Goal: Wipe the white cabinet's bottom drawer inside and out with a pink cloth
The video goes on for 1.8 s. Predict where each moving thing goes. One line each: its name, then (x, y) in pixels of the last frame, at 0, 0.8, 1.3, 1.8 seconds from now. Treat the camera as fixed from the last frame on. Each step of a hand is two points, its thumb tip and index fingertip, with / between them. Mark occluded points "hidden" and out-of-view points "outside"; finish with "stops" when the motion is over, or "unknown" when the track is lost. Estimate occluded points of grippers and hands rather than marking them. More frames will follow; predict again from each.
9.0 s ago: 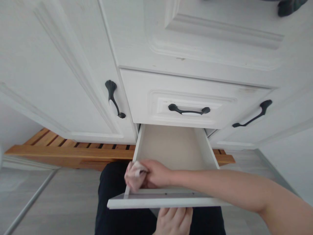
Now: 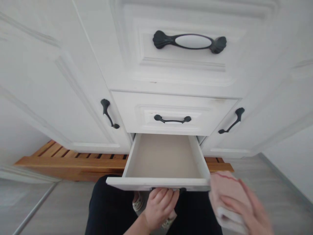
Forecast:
pink cloth: hidden (125, 138) (180, 146) (181, 164)
white drawer with black handle: (166, 170) (166, 145) stops
left hand: (174, 201)/(178, 192) (152, 209)/(158, 205) (152, 205)/(156, 204) (157, 200)/(156, 203)

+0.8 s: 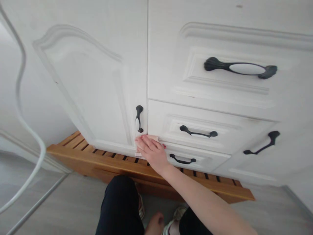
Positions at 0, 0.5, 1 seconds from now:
pink cloth: (147, 144) (198, 160) (198, 180)
left hand: (159, 225)/(164, 222) (159, 221)/(163, 221) (164, 215)/(163, 219)
right hand: (143, 152)/(136, 144) (204, 163)/(192, 158) (208, 184)/(197, 178)

